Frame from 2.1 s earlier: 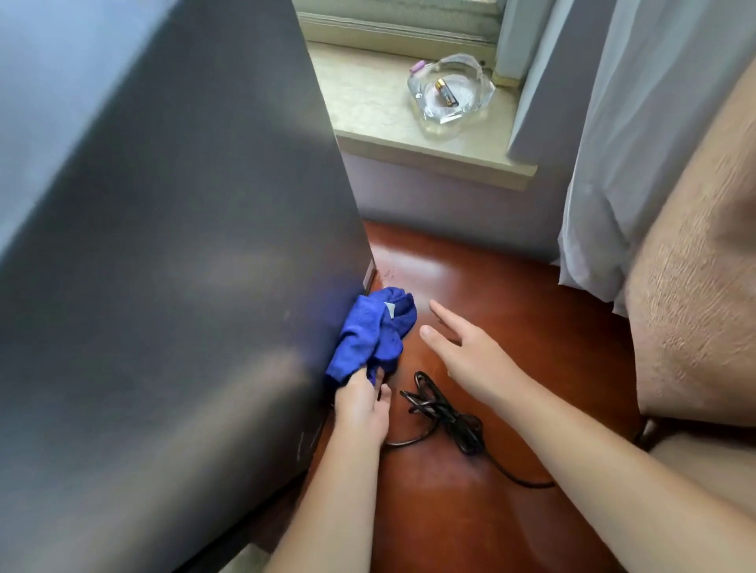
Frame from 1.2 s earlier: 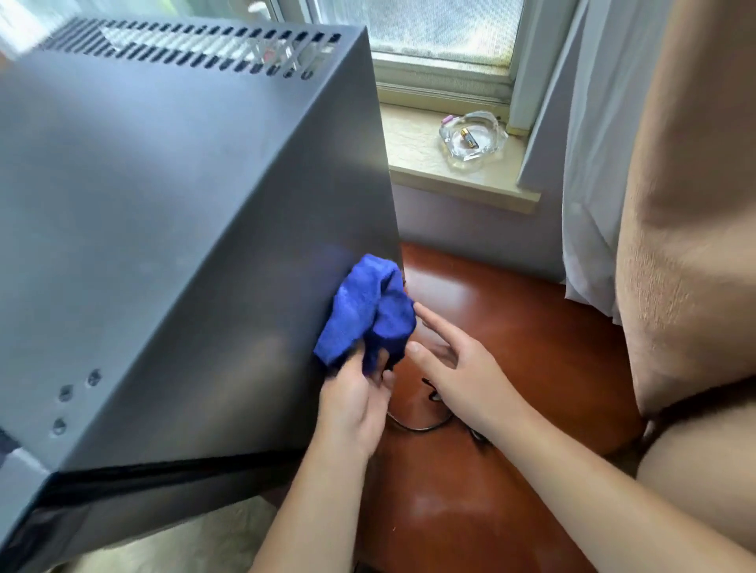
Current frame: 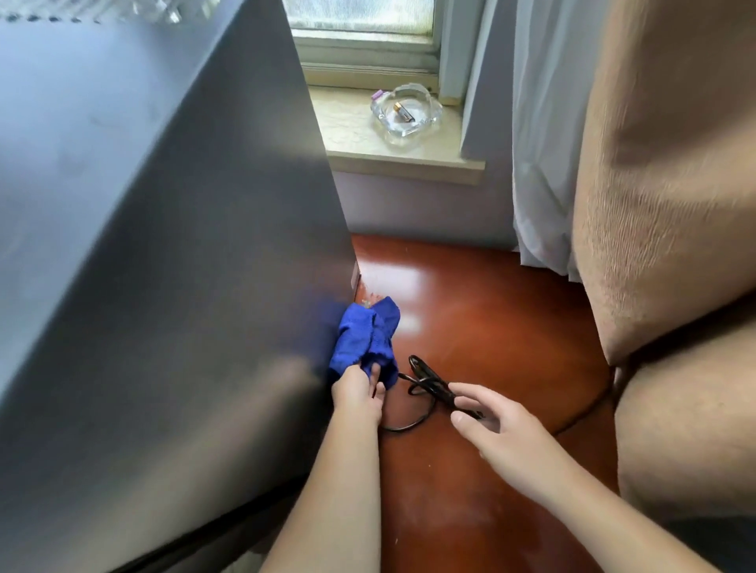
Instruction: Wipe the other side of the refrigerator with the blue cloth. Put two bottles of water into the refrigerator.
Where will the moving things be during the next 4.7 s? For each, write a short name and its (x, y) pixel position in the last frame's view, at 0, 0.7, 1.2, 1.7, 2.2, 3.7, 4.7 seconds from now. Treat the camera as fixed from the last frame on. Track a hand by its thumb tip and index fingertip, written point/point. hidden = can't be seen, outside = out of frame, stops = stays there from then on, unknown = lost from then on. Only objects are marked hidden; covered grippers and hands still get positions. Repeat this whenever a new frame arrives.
blue cloth: (365, 339) (333, 485) (341, 379) (358, 319) (376, 271) (424, 561) hidden
left hand: (360, 365)/(362, 353) (327, 531)/(318, 520) (336, 393)/(341, 395) (358, 346)/(357, 343) (379, 278)/(379, 281) outside outside
right hand: (453, 415)/(443, 389) (407, 486)/(396, 465) (470, 453)/(453, 430) (439, 383)/(426, 343) (455, 344)/(443, 323) outside outside

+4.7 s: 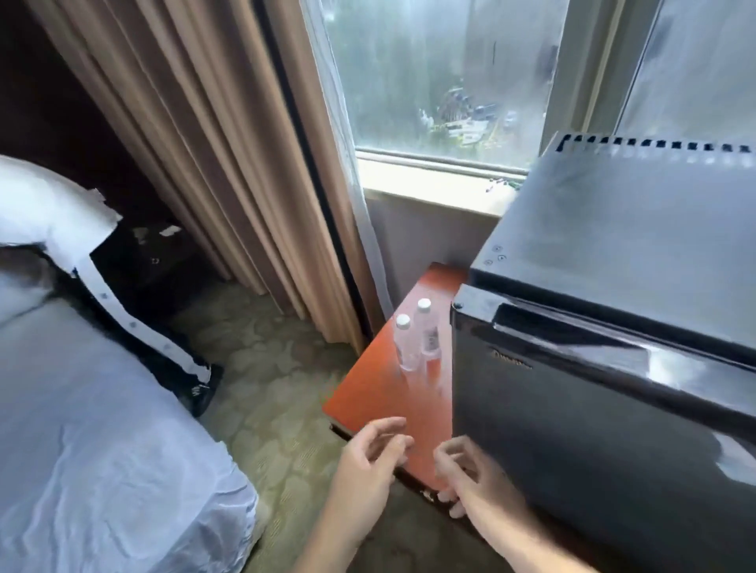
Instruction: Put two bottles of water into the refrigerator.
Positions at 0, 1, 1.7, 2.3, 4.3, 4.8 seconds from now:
clear water bottle: (406, 344) (392, 338) (329, 345) (338, 336) hidden hidden
clear water bottle: (426, 330) (416, 330) (395, 335) (404, 342) hidden hidden
mini refrigerator door: (602, 437) (602, 437) (655, 464) (685, 534) outside outside
left hand: (405, 441)/(410, 429) (407, 329)/(416, 319) (362, 314)/(386, 291) (379, 313)/(403, 297) unknown
right hand: (435, 458)/(434, 465) (385, 363)/(387, 351) (421, 338)/(450, 331) (414, 356)/(439, 364) unknown

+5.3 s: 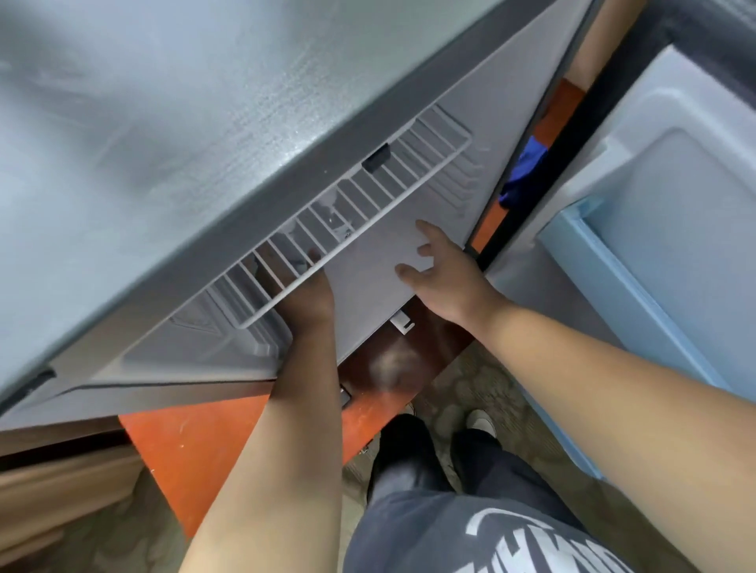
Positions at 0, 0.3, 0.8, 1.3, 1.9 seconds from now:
clear water bottle: (289, 248) (285, 240) (298, 261) (298, 261) hidden
mini refrigerator door: (644, 248) (644, 248) (644, 248) (644, 248) (469, 273)
left hand: (312, 260)/(300, 257) (313, 251)/(266, 249) (468, 376)/(467, 335) outside unknown
right hand: (396, 264)/(417, 220) (402, 267)/(417, 222) (567, 438)/(552, 391) unknown

